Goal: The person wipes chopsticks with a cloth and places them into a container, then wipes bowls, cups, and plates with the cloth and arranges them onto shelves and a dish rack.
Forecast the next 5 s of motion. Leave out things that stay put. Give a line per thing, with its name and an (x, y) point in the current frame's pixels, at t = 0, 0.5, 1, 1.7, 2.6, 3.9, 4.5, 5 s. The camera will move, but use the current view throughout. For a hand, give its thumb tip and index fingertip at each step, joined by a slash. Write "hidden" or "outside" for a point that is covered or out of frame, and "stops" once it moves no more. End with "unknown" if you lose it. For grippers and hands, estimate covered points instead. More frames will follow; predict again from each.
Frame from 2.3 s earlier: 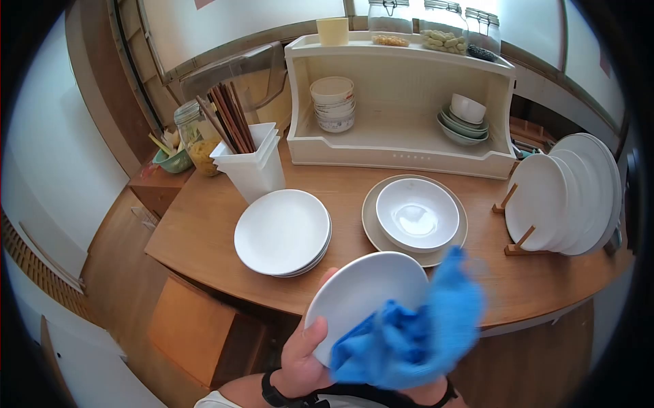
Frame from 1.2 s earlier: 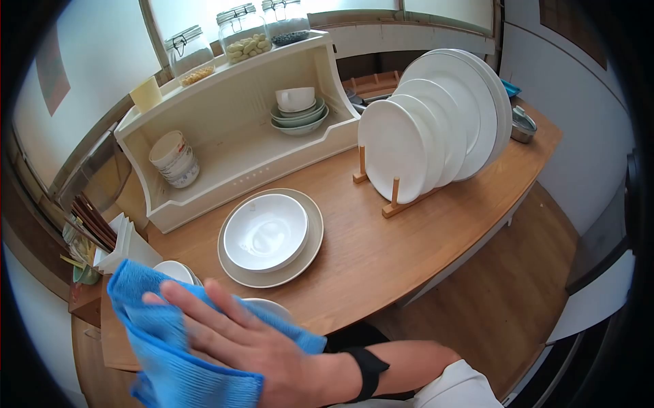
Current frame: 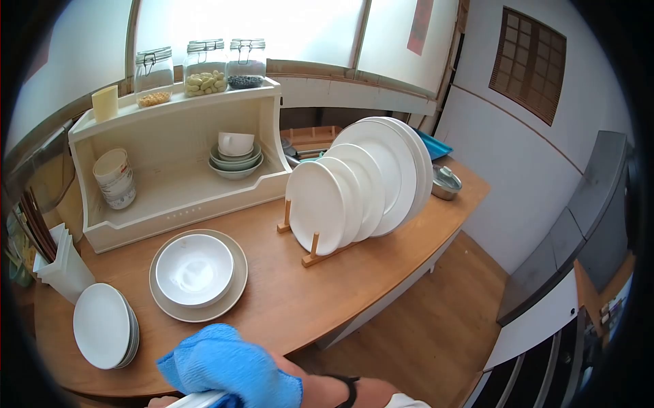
blue cleaning cloth: (230, 367) (248, 363) (251, 372) (199, 388) outside outside (244, 388) outside
white plate: (199, 401) (201, 391) (209, 396) (200, 407) (203, 383) (202, 395) (191, 390) (198, 390)
left hand: outside/(157, 398) outside/(166, 395) outside/(165, 407) outside/(175, 394) outside/(167, 383) outside/(194, 406) outside/(167, 389) (145, 405)/(170, 379)
right hand: outside/(205, 396) (186, 398)/(185, 368) (227, 401)/(211, 366) outside/(193, 402) outside/(219, 385) outside (212, 406)/(196, 369) (264, 406)/(249, 381)

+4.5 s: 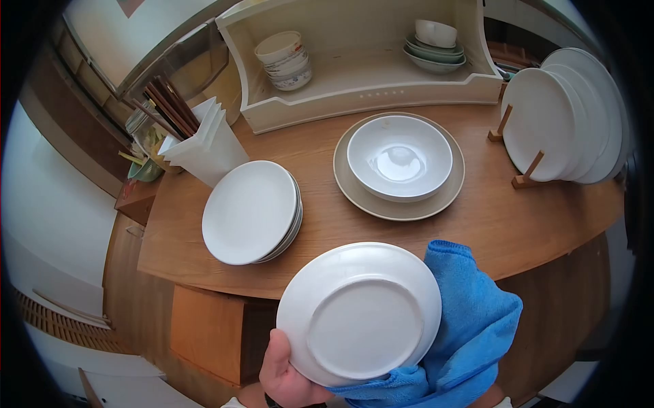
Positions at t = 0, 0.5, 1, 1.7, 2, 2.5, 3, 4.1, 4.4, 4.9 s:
blue cleaning cloth: (462, 331) (444, 356) (420, 360) (504, 308) (499, 307) (382, 309) (409, 266) (446, 310) stops
white plate: (359, 314) (365, 314) (335, 371) (338, 321) (343, 326) (317, 332) (335, 331) (226, 224) (240, 213) (241, 209)
left hand: (274, 331)/(322, 306) (276, 324)/(330, 292) (286, 343)/(327, 323) (288, 330)/(327, 314) (298, 338)/(339, 318) (285, 376)/(310, 320) (285, 372)/(313, 325) (176, 233)/(189, 223) (192, 218)/(206, 214) (200, 214)/(209, 203)
right hand: (394, 349)/(404, 293) (431, 349)/(426, 311) (418, 404)/(405, 394) (433, 343)/(448, 320) (421, 296)/(443, 270) (366, 355)/(371, 312) (380, 322)/(382, 271) (436, 331)/(435, 313) (435, 335)/(434, 313) (432, 340)/(431, 319)

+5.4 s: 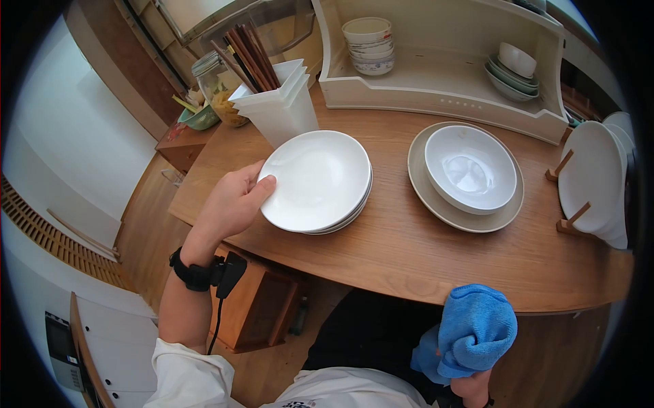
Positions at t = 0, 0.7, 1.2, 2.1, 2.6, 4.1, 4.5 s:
blue cleaning cloth: (470, 333) (504, 336) (479, 328) (476, 348) (481, 347) (467, 304) (464, 293)
shallow white bowl: (470, 167) (470, 167) (470, 167) (471, 168) (467, 150) (430, 362) (433, 356)
left hand: (274, 177)/(280, 168) (435, 375)/(456, 346) (446, 389)/(457, 355) (432, 144)/(435, 142) (433, 125)/(431, 132) (399, 377)/(422, 350) (387, 380)/(385, 330)
right hand: (448, 360)/(456, 339) (468, 325)/(494, 282) (471, 380)/(515, 343) (504, 363)/(507, 331) (518, 361)/(515, 330) (447, 382)/(489, 332) (441, 386)/(474, 338)

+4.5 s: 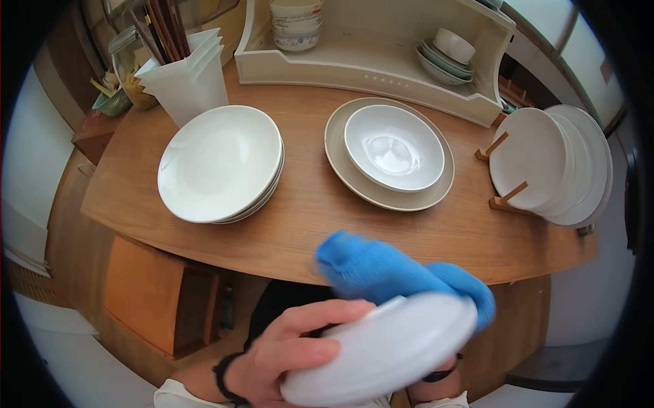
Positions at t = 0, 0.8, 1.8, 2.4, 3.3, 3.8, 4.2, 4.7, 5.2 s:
blue cleaning cloth: (399, 275) (346, 259) (371, 258) (317, 262) (404, 266) (417, 287) (464, 293) (428, 289) (349, 370)
shallow white bowl: (380, 350) (398, 330) (375, 339) (378, 334) (375, 344) (358, 312) (380, 366) (364, 345) (329, 264)
left hand: (336, 385)/(319, 336) (346, 374)/(313, 323) outside/(313, 342) (350, 394)/(323, 321) (311, 394)/(324, 316) (287, 367)/(295, 277) (329, 395)/(332, 368) (324, 407)/(309, 314) (233, 275)/(267, 227)
right hand: (395, 372)/(419, 320) (330, 359)/(332, 303) (369, 404)/(372, 381) (341, 327)/(344, 290) (383, 372)/(367, 322) (389, 337)/(346, 265) (384, 332)/(404, 261) (389, 337)/(400, 265) (326, 372)/(323, 334)

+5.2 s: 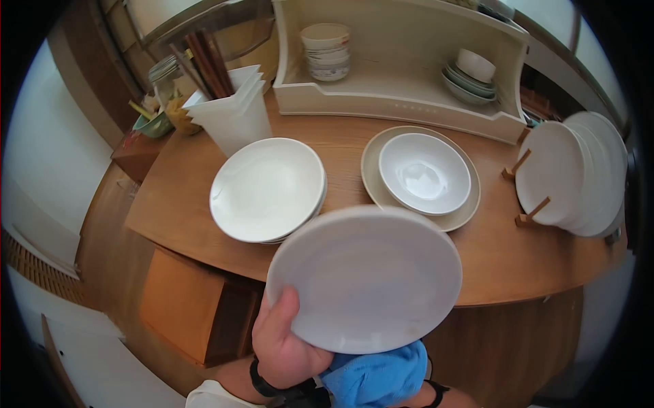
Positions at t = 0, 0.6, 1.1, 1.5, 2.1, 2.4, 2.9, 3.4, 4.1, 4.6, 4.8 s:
blue cleaning cloth: (376, 375) (369, 360) (371, 330) (529, 280) (483, 309) (429, 327) (407, 335) (404, 353) (381, 352) (384, 357) (397, 358)
shallow white bowl: (365, 279) (396, 303) (382, 302) (362, 298) (407, 338) (411, 336) (400, 327) (301, 261) (254, 175) (261, 181) (259, 181)
left hand: (283, 285)/(313, 247) (346, 328)/(355, 273) (337, 324)/(341, 272) (287, 316)/(302, 260) (360, 368)/(363, 331) (359, 392)/(341, 298) (365, 380)/(347, 312) (219, 261)/(203, 213) (204, 165)/(209, 143) (213, 172)/(216, 158) (187, 167)/(190, 150)
right hand: (355, 376)/(356, 342) (355, 381)/(356, 350) (366, 351)/(364, 325) (494, 330)/(502, 267) (367, 324)/(382, 262) (392, 373)/(406, 312) (374, 387)/(383, 311) (398, 377)/(389, 322) (375, 380)/(380, 350) (378, 381)/(388, 350) (391, 392)/(396, 363)

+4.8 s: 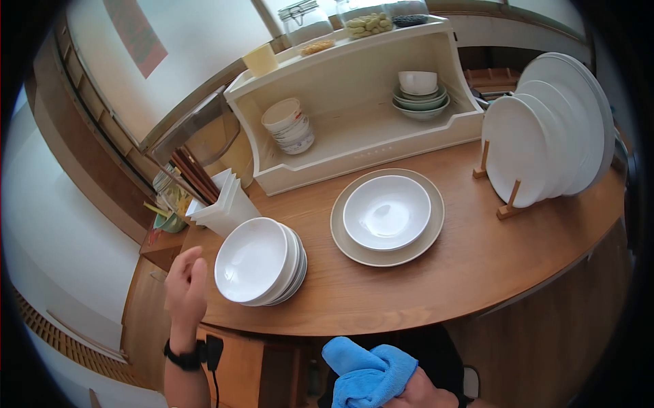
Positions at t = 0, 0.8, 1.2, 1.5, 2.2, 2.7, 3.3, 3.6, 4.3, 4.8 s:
blue cleaning cloth: (370, 374) (395, 382) (403, 381) (465, 358) (398, 321) (423, 295) (412, 305) (457, 298) (412, 312) (411, 310)
shallow white bowl: (386, 212) (391, 212) (389, 212) (403, 223) (393, 379) (367, 374) (367, 372) (352, 372) (378, 377) (359, 347)
left hand: (197, 261)/(197, 248) (379, 214)/(363, 191) (352, 207)/(347, 185) (346, 228)/(342, 192) outside/(338, 381) (316, 402)/(331, 362) outside/(319, 378) (313, 393)/(318, 359) outside/(336, 375) (304, 374)/(316, 327)
right hand: (372, 403)/(367, 378) outside/(393, 397) (402, 407)/(402, 395) (465, 369)/(457, 340) (433, 327)/(442, 301) (407, 316)/(412, 295) (403, 320)/(408, 302) (407, 326)/(412, 311) (414, 335)/(419, 323) (385, 360)/(385, 327)

